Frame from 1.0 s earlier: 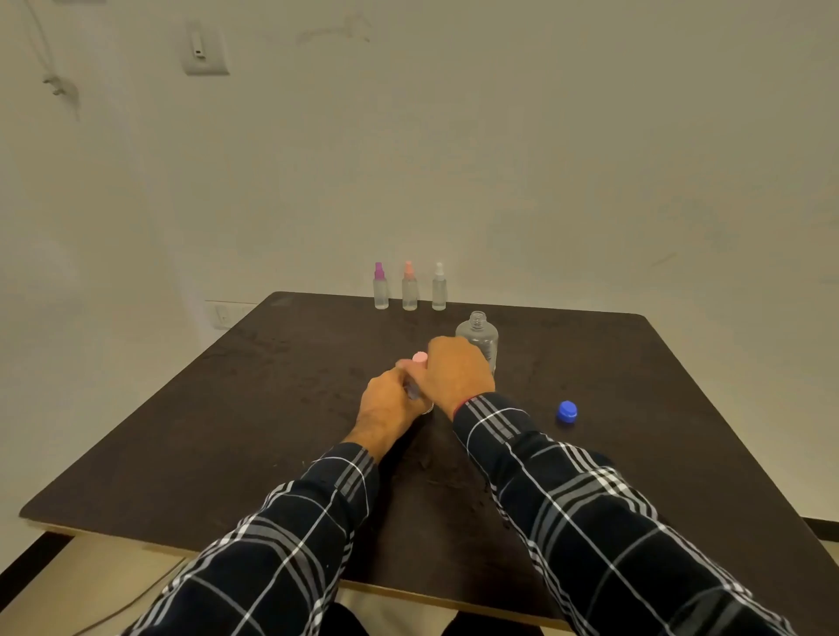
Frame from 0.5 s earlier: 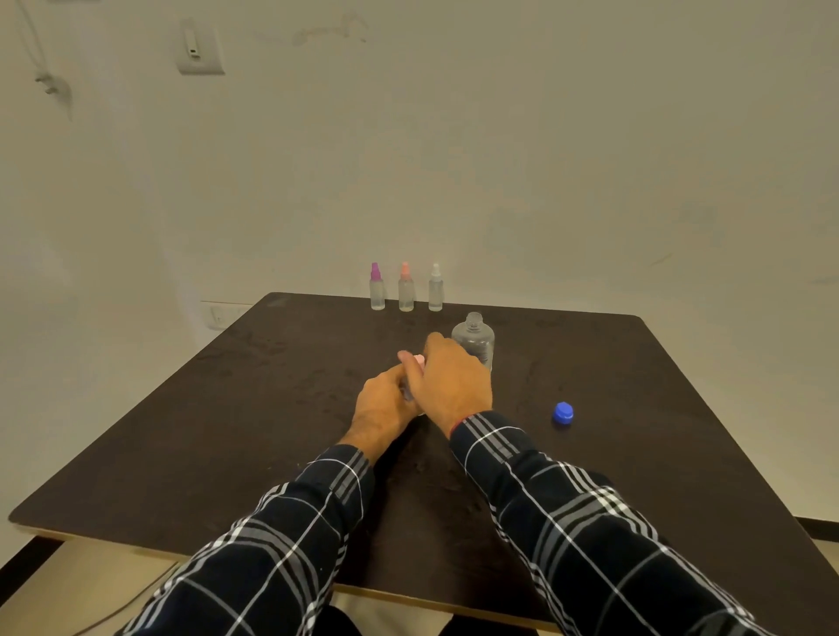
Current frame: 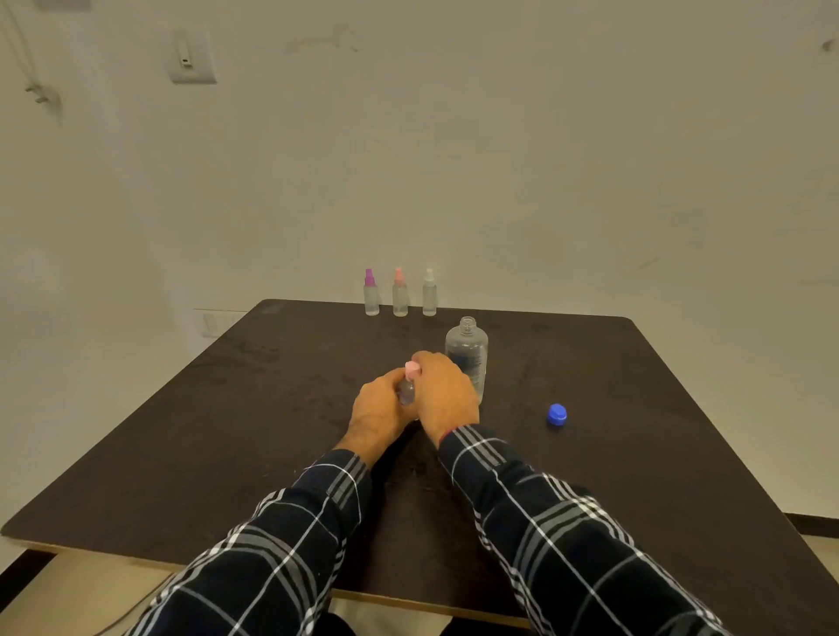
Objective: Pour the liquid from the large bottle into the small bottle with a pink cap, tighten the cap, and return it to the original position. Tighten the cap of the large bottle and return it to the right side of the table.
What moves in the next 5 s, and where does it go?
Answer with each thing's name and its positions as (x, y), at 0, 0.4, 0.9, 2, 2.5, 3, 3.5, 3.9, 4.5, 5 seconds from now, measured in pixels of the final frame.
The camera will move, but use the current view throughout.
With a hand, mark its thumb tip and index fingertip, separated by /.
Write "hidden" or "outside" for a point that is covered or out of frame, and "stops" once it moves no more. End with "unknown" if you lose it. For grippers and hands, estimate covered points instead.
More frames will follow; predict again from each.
small clear bottle with pink cap: (410, 388) (413, 389) (444, 335) (468, 297) stops
large clear plastic bottle: (467, 359) (467, 359) (495, 334) (502, 324) (503, 322) (492, 349) (491, 368) stops
blue bottle cap: (557, 414) (557, 414) (557, 414) (557, 414) (557, 414) (557, 414) (532, 361) (510, 313) (492, 322) (492, 322)
left hand: (425, 396)/(414, 374) (426, 398)/(411, 370) (454, 344)/(444, 322) (477, 300)/(464, 289) (461, 304)/(450, 283) (499, 358)/(495, 327) (503, 365)/(482, 335) (503, 367)/(482, 336) (504, 368)/(485, 336) (503, 383)/(483, 349)
right hand: (410, 380)/(414, 365) (441, 384)/(493, 351) (473, 355)/(505, 339) (484, 346)/(519, 330) (484, 348)/(514, 334) (472, 383)/(492, 372) (544, 412)/(546, 405) (508, 322)/(503, 303) (489, 330)/(488, 316) (479, 354)/(510, 338)

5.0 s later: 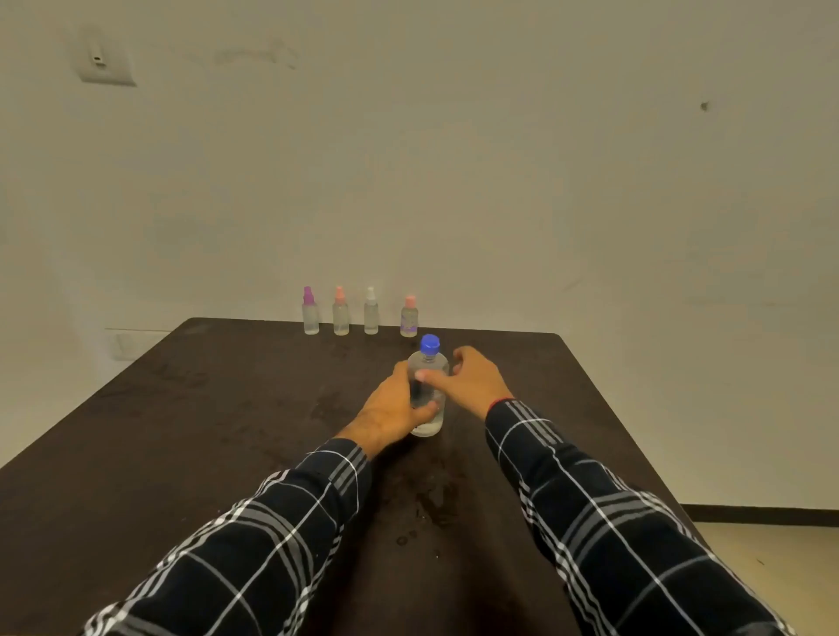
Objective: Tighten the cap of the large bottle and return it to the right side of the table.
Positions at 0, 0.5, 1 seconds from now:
large clear plastic bottle: (427, 391) (443, 365) (490, 316)
blue bottle cap: (430, 344) (446, 325) (494, 284)
left hand: (441, 403)/(423, 369) (442, 389)/(433, 364) (414, 375)/(418, 374)
right hand: (417, 376)/(448, 359) (428, 375)/(448, 354) (478, 319)/(500, 310)

